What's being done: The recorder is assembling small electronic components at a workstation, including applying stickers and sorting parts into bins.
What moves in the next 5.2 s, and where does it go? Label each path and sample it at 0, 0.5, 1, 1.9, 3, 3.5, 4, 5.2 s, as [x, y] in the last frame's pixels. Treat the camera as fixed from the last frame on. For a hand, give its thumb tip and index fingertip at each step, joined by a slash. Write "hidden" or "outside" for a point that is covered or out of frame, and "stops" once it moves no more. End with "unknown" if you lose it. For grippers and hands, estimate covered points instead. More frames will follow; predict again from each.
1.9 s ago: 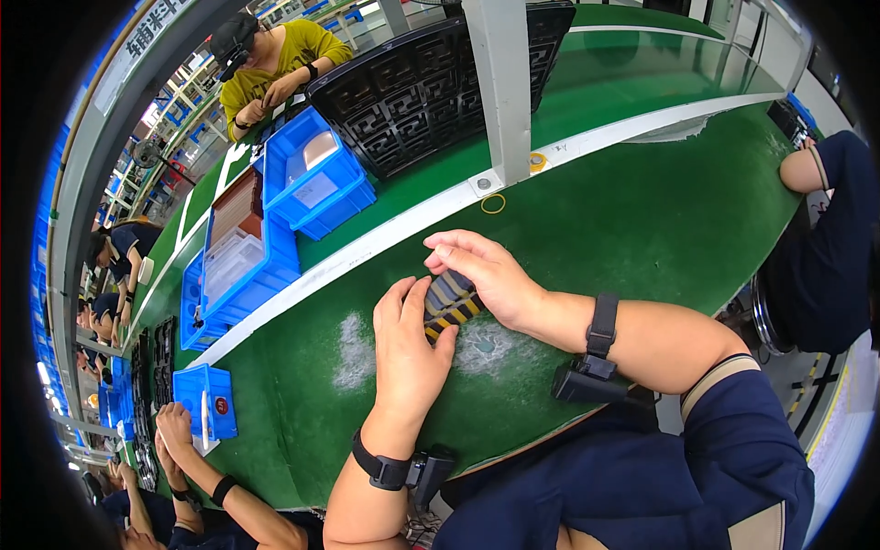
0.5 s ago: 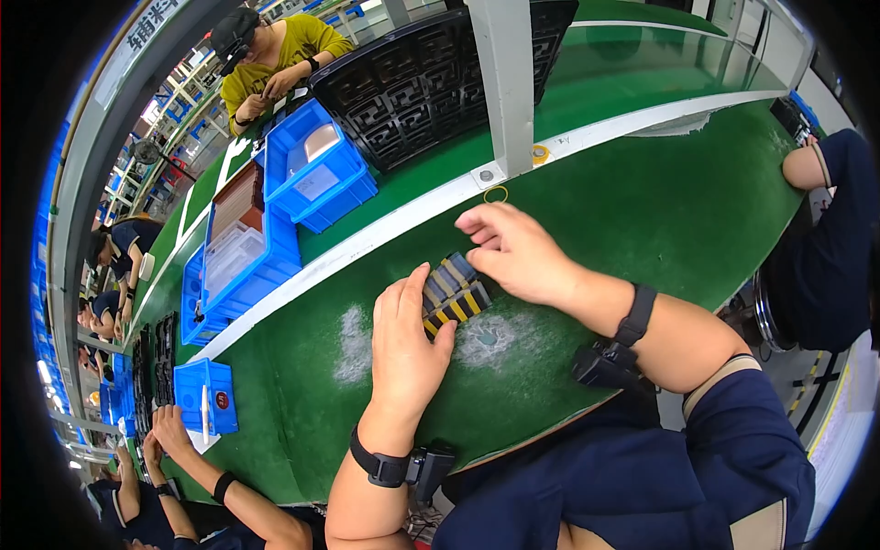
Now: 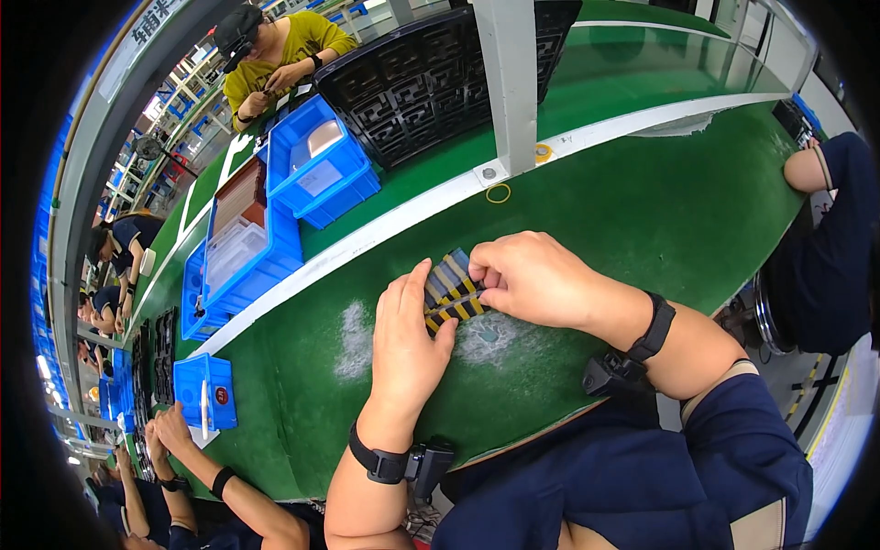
right hand: [489, 295]/[488, 281] [479, 308]/[466, 300] [474, 323]/[455, 311] [460, 311]/[447, 301] [461, 304]/[430, 232] [473, 280]/[444, 215] [443, 240]/[428, 228] [466, 300]/[423, 255]

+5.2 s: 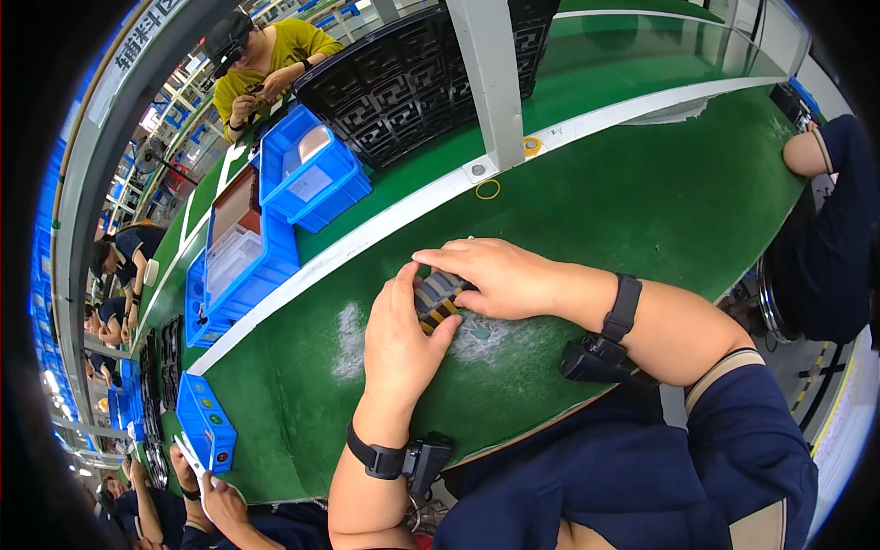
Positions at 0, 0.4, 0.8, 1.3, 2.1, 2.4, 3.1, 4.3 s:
stack of yellow-and-black striped sticker sheets: [439, 298] [439, 299] [447, 293] [444, 291] [428, 302] [419, 300] [424, 298] [427, 295]
yellow rubber band: [487, 188] [487, 188] [485, 191] [483, 194] [471, 234] [463, 259] hidden hidden
left hand: [448, 321]/[414, 263] [441, 318]/[420, 278] [441, 322]/[424, 286] [440, 316]/[420, 280] [439, 312]/[425, 274] [430, 308]/[417, 274] [433, 308]/[413, 284] [424, 323]/[409, 276]
right hand: [460, 298]/[415, 254] [460, 299]/[417, 259] [463, 227]/[453, 200] [496, 193]/[494, 191] [448, 275]/[427, 258] [480, 214]/[443, 203] [464, 336]/[395, 244] [441, 309]/[407, 263]

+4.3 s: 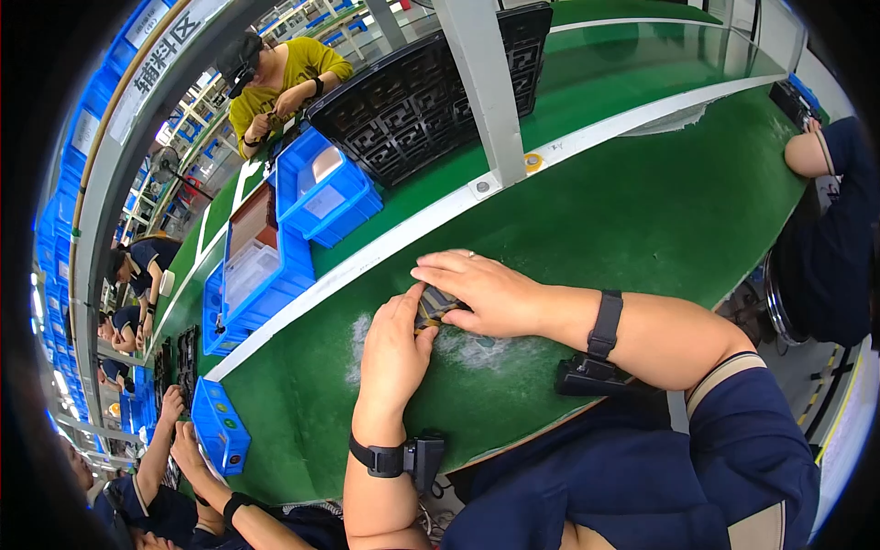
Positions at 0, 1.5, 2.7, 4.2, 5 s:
left hand: [433, 334]/[419, 289] [420, 324]/[378, 267] [435, 323]/[408, 280] [458, 323]/[439, 282] [466, 324]/[448, 284]
right hand: [449, 319]/[416, 277] [455, 299]/[427, 263] [452, 317]/[412, 279] unknown

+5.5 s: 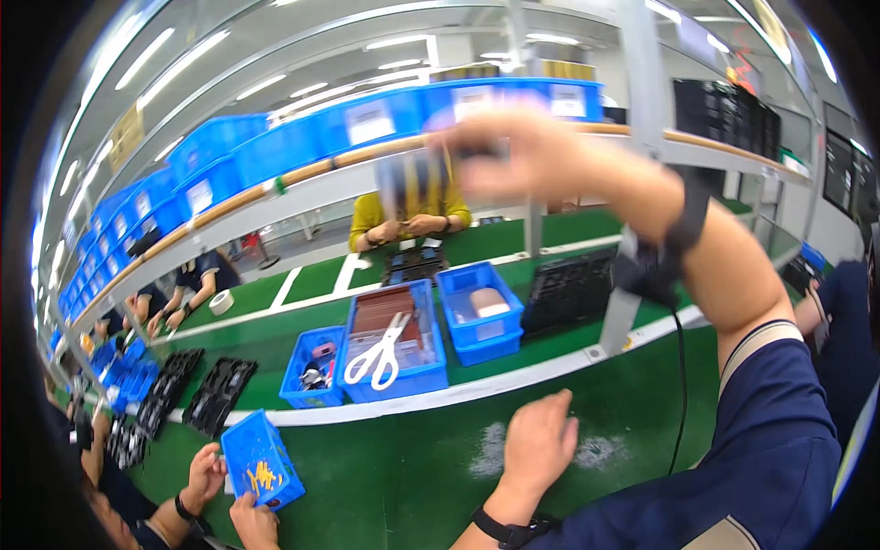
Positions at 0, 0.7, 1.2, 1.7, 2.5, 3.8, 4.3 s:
stack of yellow-and-black striped sticker sheets: [417, 179] [555, 441] [557, 442] hidden hidden [571, 434] [580, 436]
left hand: [572, 423]/[567, 393] [553, 453]/[553, 417] [550, 455]/[550, 431] [541, 455]/[537, 413] [532, 448]/[525, 412] [564, 454]/[558, 415] [570, 454]/[570, 425]
right hand: [466, 183]/[432, 145] [564, 450]/[556, 426] [560, 452]/[557, 431] [559, 450]/[554, 429] [554, 442]/[548, 422] [577, 436]/[569, 403] [580, 397]/[570, 395]

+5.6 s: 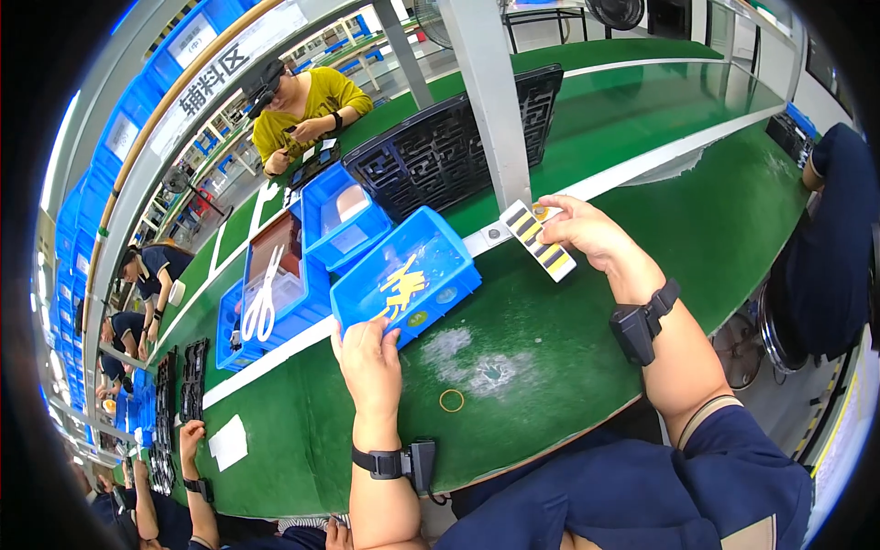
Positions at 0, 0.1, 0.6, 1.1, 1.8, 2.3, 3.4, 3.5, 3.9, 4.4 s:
yellow rubber band: [451, 400] [451, 400] [451, 400] [451, 400] [451, 400] [450, 401] [542, 210] stops
small blue bin with yellow scraps: [406, 282] [415, 272] [442, 271] [454, 263] stops
left hand: [391, 332]/[384, 325] [406, 329]/[399, 321] [425, 323]/[421, 314] [443, 319]/[434, 300] [450, 321]/[434, 291] [400, 321]/[399, 313] [410, 331]/[409, 322] [410, 331]/[408, 321] [409, 332]/[407, 318] [423, 335]/[419, 317]
right hand: [539, 236]/[538, 204] [538, 236]/[536, 209] [530, 240]/[536, 219] [526, 240]/[534, 218] [531, 237]/[540, 230] [458, 395]/[455, 387] [549, 205]/[550, 205] [549, 201]/[550, 201] [548, 192]/[548, 191] [507, 302]/[496, 285]

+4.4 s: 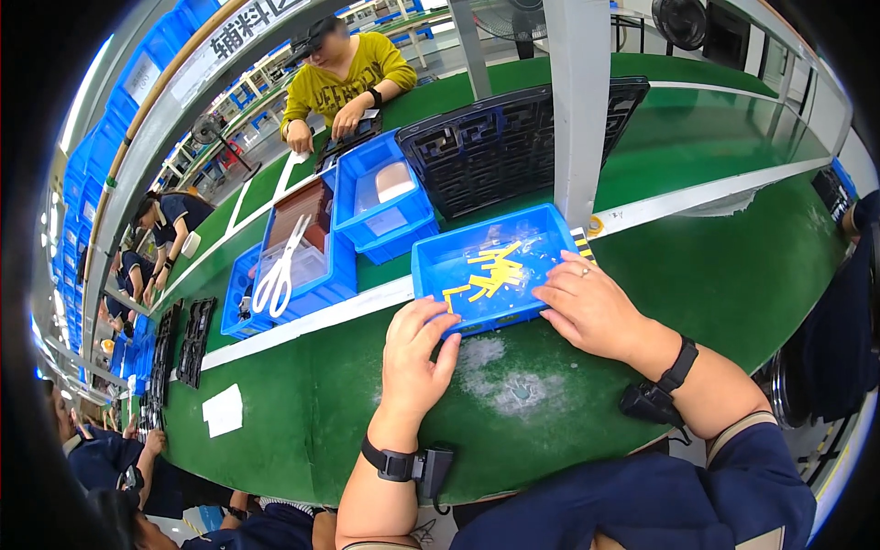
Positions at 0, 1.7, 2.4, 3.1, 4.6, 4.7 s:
left hand: [454, 338]/[453, 319] [471, 321]/[455, 291] [475, 305]/[451, 271] [485, 305]/[464, 275] [425, 291]/[420, 283] [420, 289]/[416, 284]
right hand: [547, 317]/[539, 298] [548, 306]/[543, 283] [650, 200]/[649, 194] [654, 198]/[653, 196] [624, 208]/[622, 207] [623, 206]/[620, 205]

